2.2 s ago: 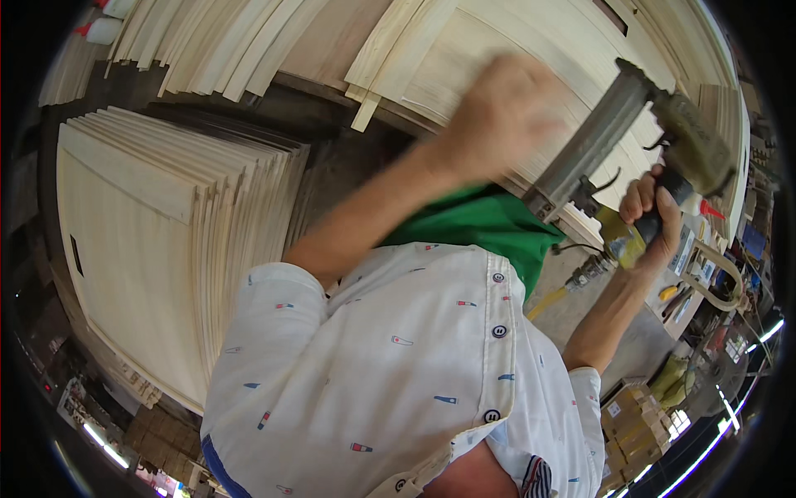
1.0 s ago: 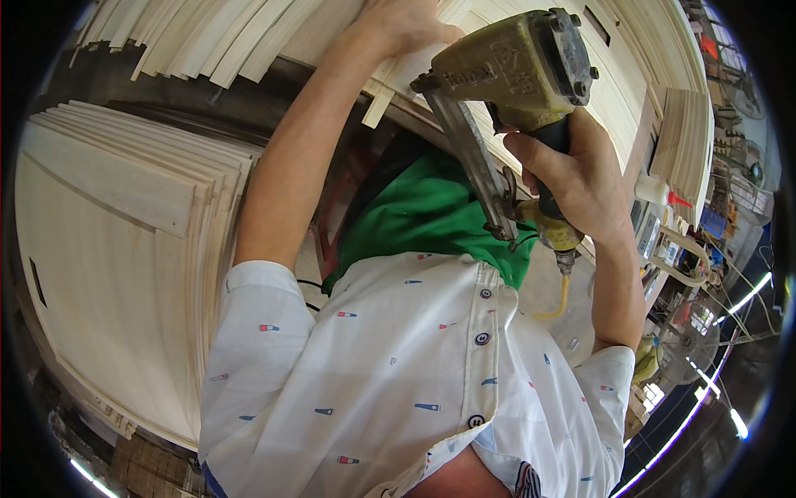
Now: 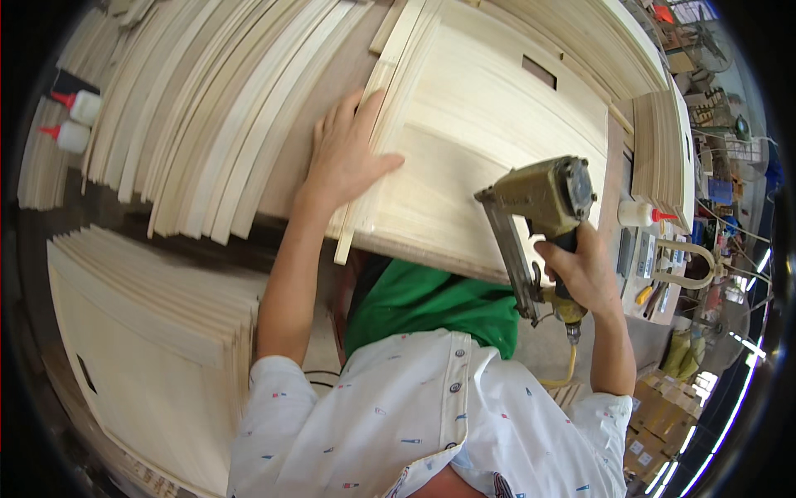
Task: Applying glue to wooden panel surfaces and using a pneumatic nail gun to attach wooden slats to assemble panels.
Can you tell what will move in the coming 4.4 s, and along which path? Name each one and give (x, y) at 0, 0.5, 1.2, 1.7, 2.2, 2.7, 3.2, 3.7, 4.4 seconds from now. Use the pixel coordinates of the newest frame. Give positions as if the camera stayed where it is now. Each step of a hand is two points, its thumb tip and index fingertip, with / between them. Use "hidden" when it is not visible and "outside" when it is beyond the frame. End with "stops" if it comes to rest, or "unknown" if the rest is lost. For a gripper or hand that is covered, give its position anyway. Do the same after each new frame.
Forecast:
olive-green pneumatic nail gun: (544, 222) (541, 222) (540, 233) (588, 124) (523, 8) (499, 12) (505, 18) (490, 36) (494, 54)
left hand: (392, 159)/(373, 91) (388, 155)/(370, 85) (414, 32)/(405, 5) (412, 31)/(406, 4) (412, 31)/(410, 4) (411, 30)/(412, 2) (415, 28)/outside stops
right hand: (541, 245)/(549, 237) (542, 254)/(550, 247) (546, 260)/(549, 244) (589, 146)/(591, 150) (521, 6)/(524, 19) outside/(495, 9) (498, 11)/(504, 19) (487, 33)/(495, 41) (489, 50)/(500, 61)

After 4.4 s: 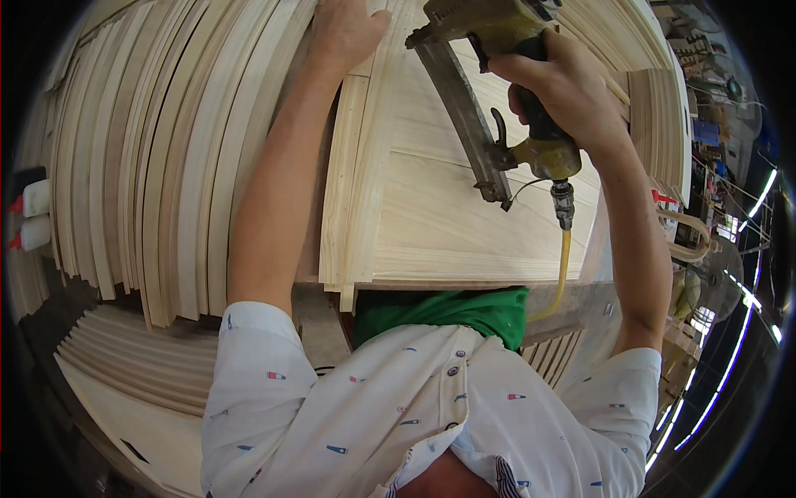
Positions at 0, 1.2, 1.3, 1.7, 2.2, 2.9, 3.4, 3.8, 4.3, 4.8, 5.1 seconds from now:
olive-green pneumatic nail gun: (498, 60) (482, 163) (479, 177) (469, 206) (437, 247) (638, 291) (614, 242) stops
thin pale wooden slat: hidden hidden hidden hidden hidden hidden hidden (306, 137) (233, 138) (255, 137) (423, 106)
left hand: (380, 12)/outside (381, 6)/outside (381, 6)/outside (384, 2)/outside outside outside (317, 202)/(296, 171) (348, 281)/(338, 259) (249, 126)/(230, 111) (239, 133)/(231, 118) (396, 109)/(385, 79)
right hand: (493, 58)/(504, 66) (500, 189)/(514, 171) (499, 204)/(511, 182) (496, 229)/(510, 211) (478, 272)/(481, 239) (628, 292)/(623, 294) (618, 241)/(613, 239) (610, 237)/(613, 234) stops

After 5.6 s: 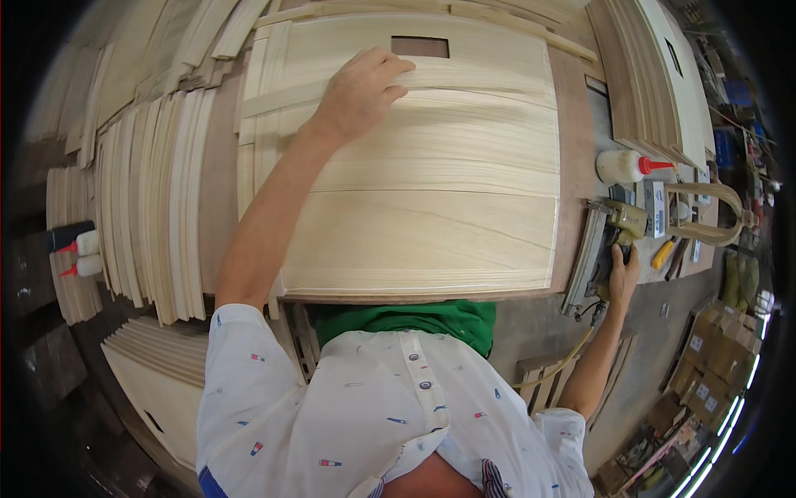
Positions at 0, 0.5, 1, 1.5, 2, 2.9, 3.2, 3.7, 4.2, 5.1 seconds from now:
thin pale wooden slat: (398, 77) (419, 68) (425, 20) (424, 21) (438, 23) outside (372, 24) (437, 58) (442, 67) (413, 14)
left hand: (400, 88)/(406, 67) (418, 73)/(425, 56) (428, 25)/(437, 13) (424, 26)/(434, 13) (442, 25)/(451, 14) outside outside/(358, 5) (449, 49)/(430, 63) (441, 75)/(454, 63) (399, 15)/(404, 7)
right hand: (615, 246)/(629, 242) (614, 246)/(627, 243) (616, 250)/(630, 247) (617, 250)/(631, 249) (617, 251)/(630, 248) (631, 248)/(643, 242) (552, 195)/(592, 161) (508, 114)/(510, 89) (546, 122)/(548, 96) (623, 258)/(629, 248)

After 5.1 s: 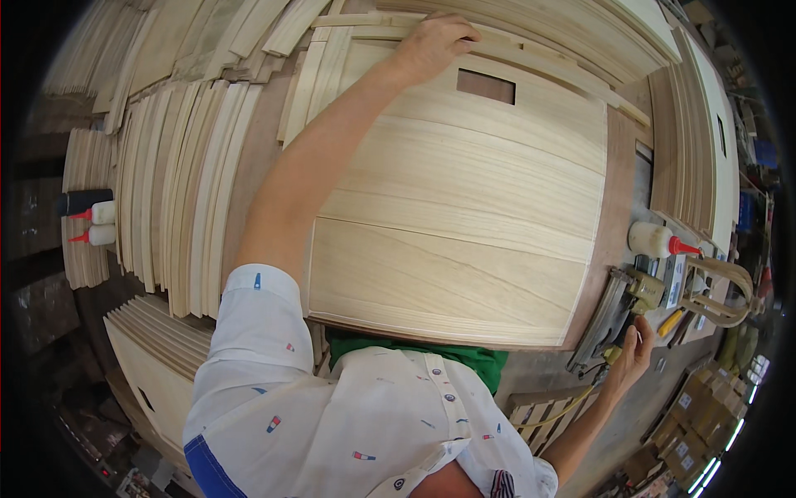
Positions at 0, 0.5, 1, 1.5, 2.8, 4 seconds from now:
olive-green pneumatic nail gun: (628, 306) (628, 306) (628, 306) (632, 310) (637, 118) (497, 29)
left hand: (470, 46)/(476, 38) (461, 51)/(467, 43) (460, 50)/(463, 38) (564, 85)/(563, 77) (522, 70)/(526, 52) (365, 37)/(355, 15)
right hand: (634, 328)/(641, 318) (626, 353)/(633, 344) (624, 342)/(633, 337) (628, 321)/(629, 319) (633, 116)/(633, 125) (478, 18)/(490, 24)

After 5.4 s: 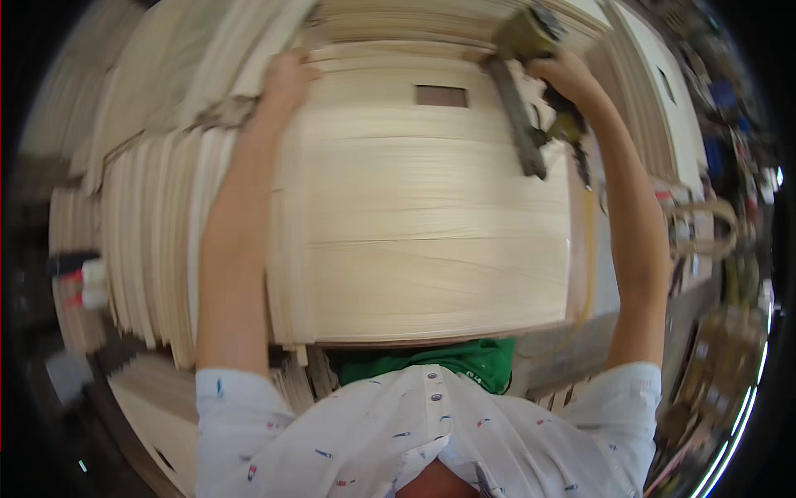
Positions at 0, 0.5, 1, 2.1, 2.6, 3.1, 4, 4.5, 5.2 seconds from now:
olive-green pneumatic nail gun: (532, 72) (528, 55) (528, 56) (575, 79) (666, 289) (636, 333) (624, 354) (616, 349) (603, 346)
thin pale wooden slat: hidden (202, 249) (207, 235) (220, 233) (446, 318) (443, 312) (456, 305) (455, 301) (459, 294)
left hand: (319, 70)/(309, 57) (314, 192)/(306, 175) (219, 222)/(206, 212) (237, 218)/(222, 204) (480, 322)/(491, 311) (474, 323)/(485, 312) (466, 324)/(484, 305) (521, 319)/(536, 305) (525, 315)/(541, 305)
right hand: (531, 68)/(539, 76) (528, 49)/(536, 56) (530, 56)/(540, 62) (574, 67)/(582, 76) (673, 285)/(671, 293) (641, 332)/(641, 333) (621, 360)/(623, 357) (609, 362)/(613, 358) (600, 361)/(607, 360)

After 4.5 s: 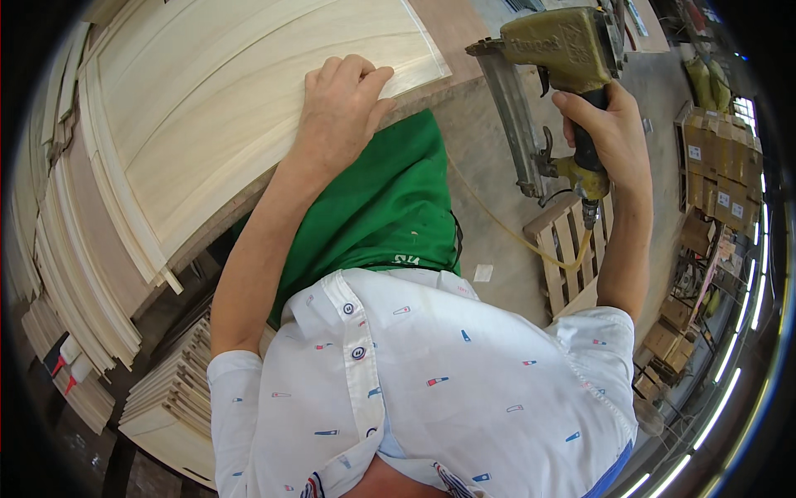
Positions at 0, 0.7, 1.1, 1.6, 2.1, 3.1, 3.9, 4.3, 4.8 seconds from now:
olive-green pneumatic nail gun: (557, 77) (528, 75) (526, 73) (578, 89) (304, 89) (197, 187) (503, 45) (538, 9) (528, 19)
thin pale wooden slat: (298, 133) (304, 125) (303, 127) (279, 159) stops
left hand: (387, 103)/(391, 73) (392, 97)/(399, 71) (395, 95)/(403, 70) (363, 116)/(361, 79) (176, 245)/(159, 229) (173, 246)/(161, 229) (178, 248)/(166, 232) (94, 178)/(87, 174) (81, 101)/(71, 101)
right hand: (557, 96)/(565, 96) (536, 95)/(555, 99) (534, 94)/(553, 96) (582, 101)/(583, 94) (324, 115)/(345, 88) (206, 208)/(215, 175) (514, 62)/(515, 51) (548, 6)/(553, 13) (540, 14)/(540, 23)

